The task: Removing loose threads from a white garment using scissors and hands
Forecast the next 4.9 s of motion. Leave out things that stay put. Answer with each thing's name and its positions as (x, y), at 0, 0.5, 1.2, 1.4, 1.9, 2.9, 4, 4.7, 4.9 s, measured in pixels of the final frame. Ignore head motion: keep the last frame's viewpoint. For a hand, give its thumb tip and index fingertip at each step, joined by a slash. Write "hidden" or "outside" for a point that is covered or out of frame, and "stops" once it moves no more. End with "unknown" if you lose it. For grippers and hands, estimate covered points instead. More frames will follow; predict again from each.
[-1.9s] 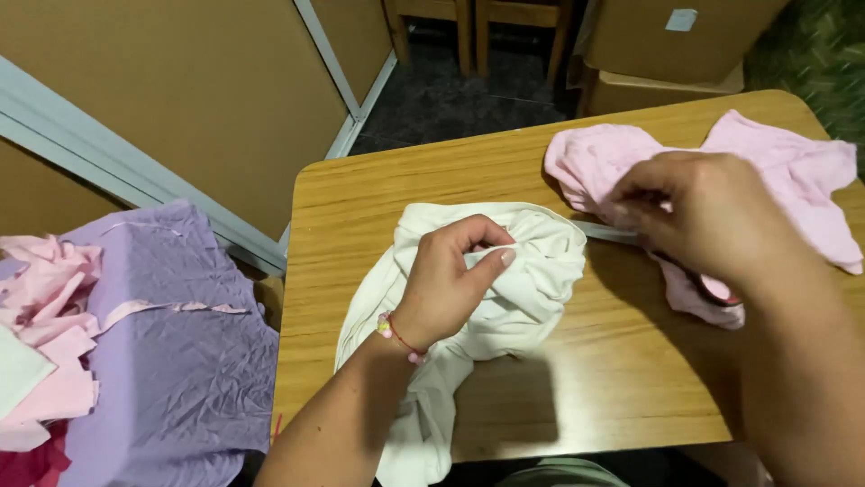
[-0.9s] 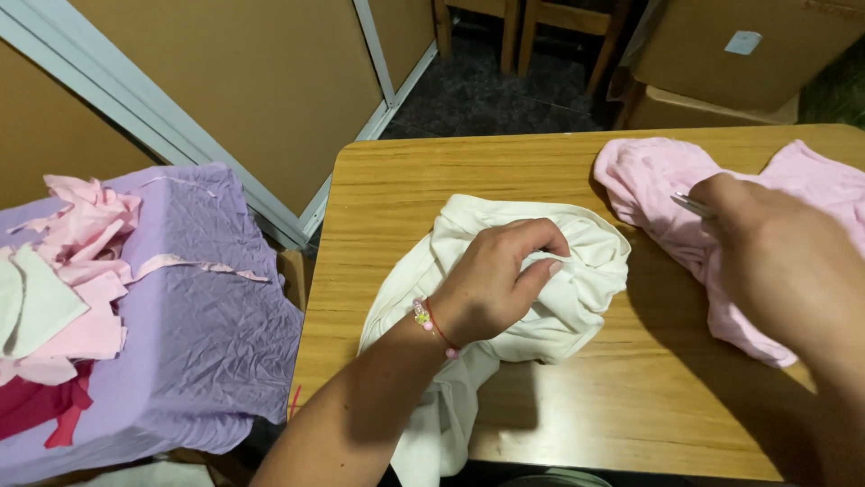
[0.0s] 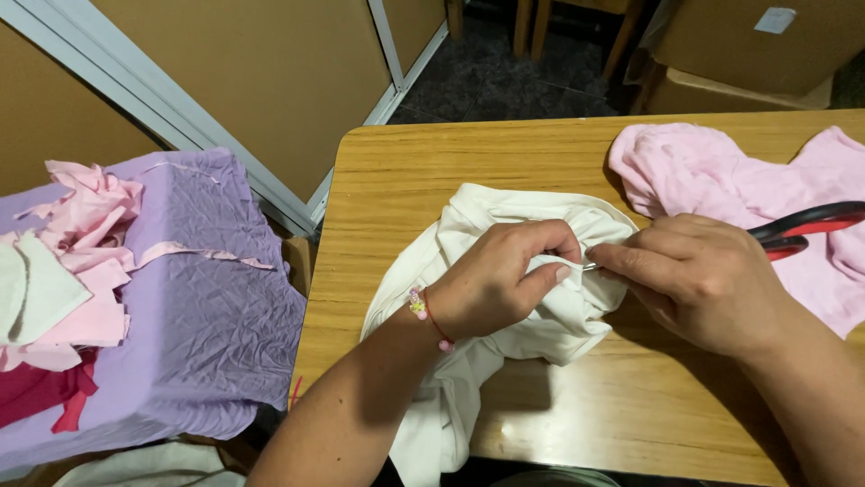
red and black scissors: (770, 237) (773, 238) (767, 237) (768, 236) (770, 239) (745, 242) (760, 263) (778, 281) (777, 279)
right hand: (621, 264)/(596, 253) (628, 261)/(596, 254) (618, 266)/(592, 260) (618, 272)/(592, 259) (611, 272)/(607, 265) (627, 279)/(584, 226) (646, 278)/(588, 245) (626, 284)/(622, 277) (628, 285)/(627, 278)

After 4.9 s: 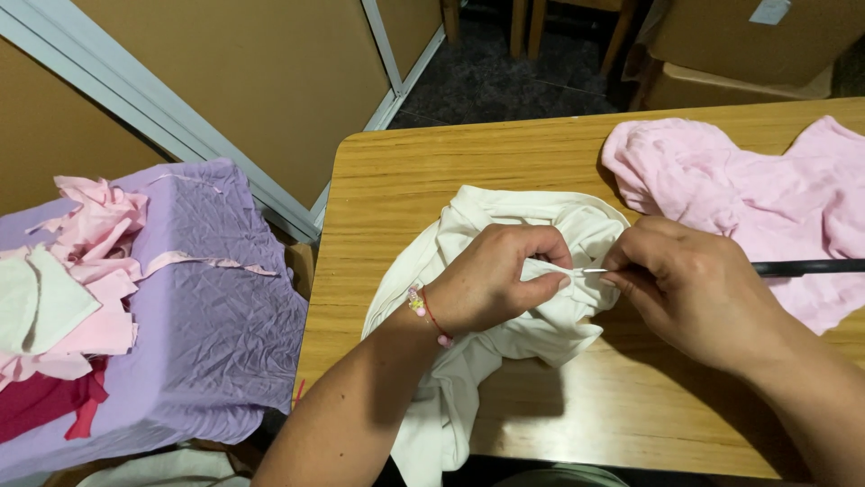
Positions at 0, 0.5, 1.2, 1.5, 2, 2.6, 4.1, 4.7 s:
red and black scissors: (770, 269) (767, 265) (763, 264) (761, 265) (760, 264) (780, 272) (751, 269) (756, 265)
white garment: (523, 331) (522, 332) (522, 333) (522, 332) (523, 332) (526, 335) (556, 334) (551, 328)
left hand: (563, 280)/(567, 275) (552, 281)/(566, 278) (552, 283)/(566, 281) (552, 282)/(567, 279) (554, 279)/(568, 278) (562, 280)/(572, 273) (576, 277)/(568, 281) (579, 255)/(576, 253)
right hand: (624, 280)/(623, 274) (612, 285)/(594, 273) (610, 288)/(590, 275) (611, 289)/(588, 274) (605, 284)/(590, 272) (625, 263)/(603, 246) (600, 275)/(596, 263) (613, 271)/(604, 264)

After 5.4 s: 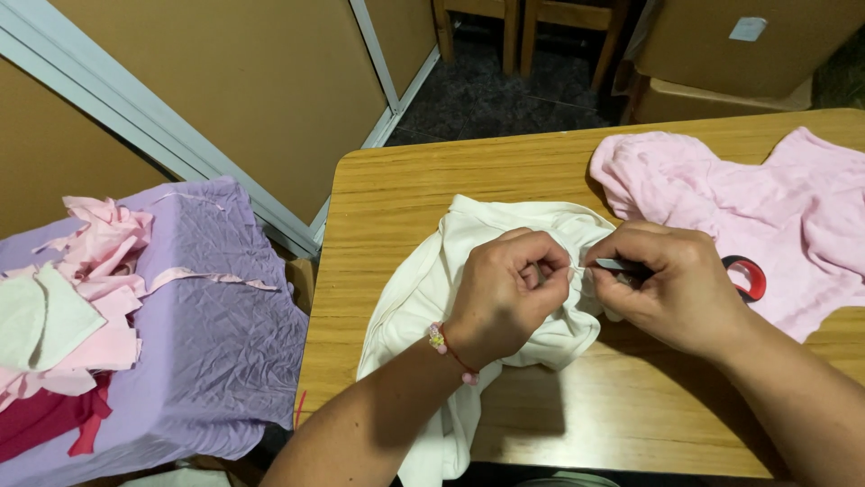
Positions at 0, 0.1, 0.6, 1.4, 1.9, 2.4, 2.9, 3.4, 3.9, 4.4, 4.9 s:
red and black scissors: (733, 272) (733, 270) (729, 270) (761, 273) (766, 276) (761, 280) (757, 283) (759, 283) (758, 284) (765, 289) (741, 273)
right hand: (597, 273)/(589, 263) (599, 273)/(583, 267) (605, 278)/(592, 277) (604, 262)/(601, 240) (602, 274)/(601, 264) (594, 273)/(594, 262) (592, 273)/(594, 265) (600, 274)/(592, 259) (596, 276)/(589, 263) stops

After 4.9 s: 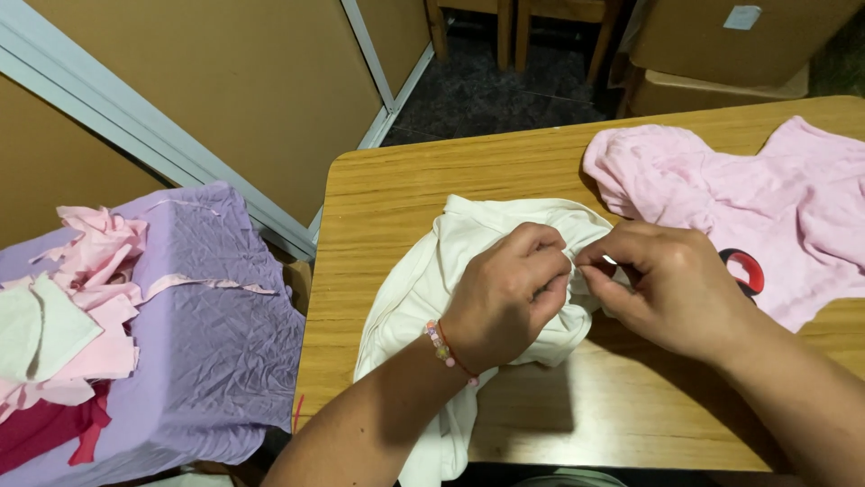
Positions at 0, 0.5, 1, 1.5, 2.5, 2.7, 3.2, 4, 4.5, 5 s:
red and black scissors: (735, 266) (735, 268) (732, 271) (732, 271) (768, 282) (758, 279) (756, 284) (755, 285) (745, 273) (738, 274)
left hand: (561, 277)/(559, 278) (563, 276)/(558, 281) (567, 269)/(572, 263) (567, 273)/(561, 282) (559, 264)/(553, 268) (559, 265)/(554, 269) (559, 266)/(553, 271) (556, 264)/(555, 269) (564, 269)/(563, 274) (566, 275)/(567, 272)
right hand: (587, 272)/(582, 264) (603, 267)/(595, 267) (597, 273)/(588, 273) (600, 272)/(589, 269) (599, 273)/(589, 251) (595, 273)/(593, 260) (596, 272)/(602, 264) (588, 272)/(579, 248) (589, 264)/(588, 251) (602, 270)/(593, 271)

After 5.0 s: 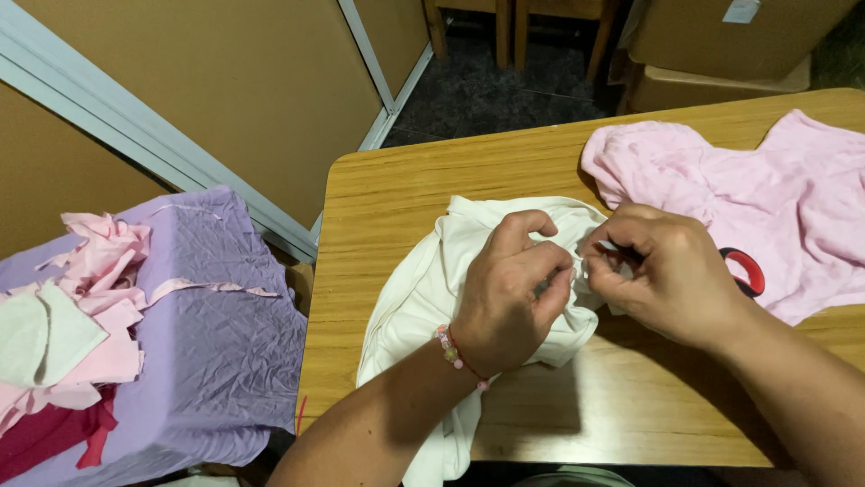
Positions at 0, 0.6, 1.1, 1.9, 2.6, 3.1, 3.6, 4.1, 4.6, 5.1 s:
red and black scissors: (737, 268) (731, 268) (732, 270) (731, 273) (738, 269) (763, 270) (752, 274) (754, 284) (753, 286) (747, 278)
right hand: (601, 267)/(592, 268) (587, 268)/(584, 262) (593, 262)/(585, 259) (585, 265)/(582, 256) (589, 263)/(583, 257) (608, 265)/(581, 248) (595, 263)/(591, 256) (596, 269)/(590, 258) (591, 266)/(583, 254) (588, 263)/(573, 247)

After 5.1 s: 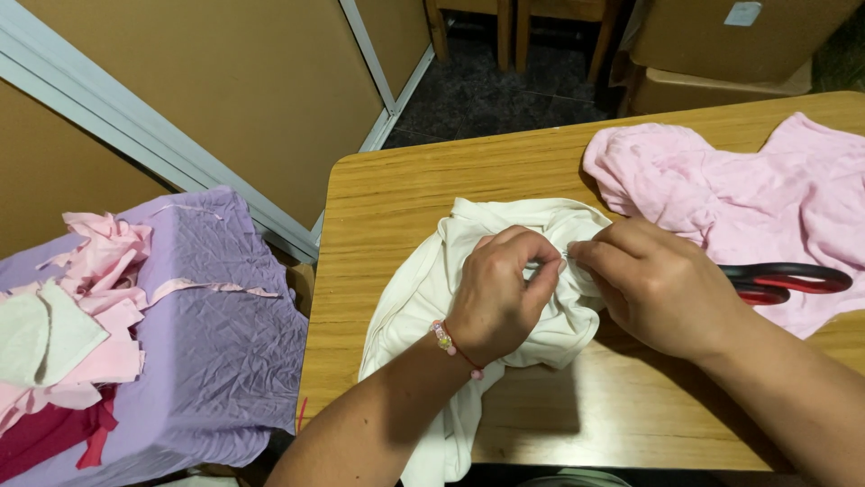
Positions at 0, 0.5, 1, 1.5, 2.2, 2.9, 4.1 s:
red and black scissors: (749, 281) (749, 275) (740, 282) (737, 284) (739, 284) (744, 280) (765, 288)
left hand: (554, 266)/(553, 271) (560, 270)/(562, 272) (568, 272)/(568, 272) (565, 267)/(566, 263) (564, 270)/(564, 267) (574, 272)/(568, 274) (553, 270)/(550, 266)
right hand: (589, 265)/(574, 249) (589, 258)/(585, 246) (595, 263)/(586, 261) (584, 270)/(583, 266) (587, 263)/(593, 262) (587, 266)/(584, 261) (602, 271)/(587, 255)

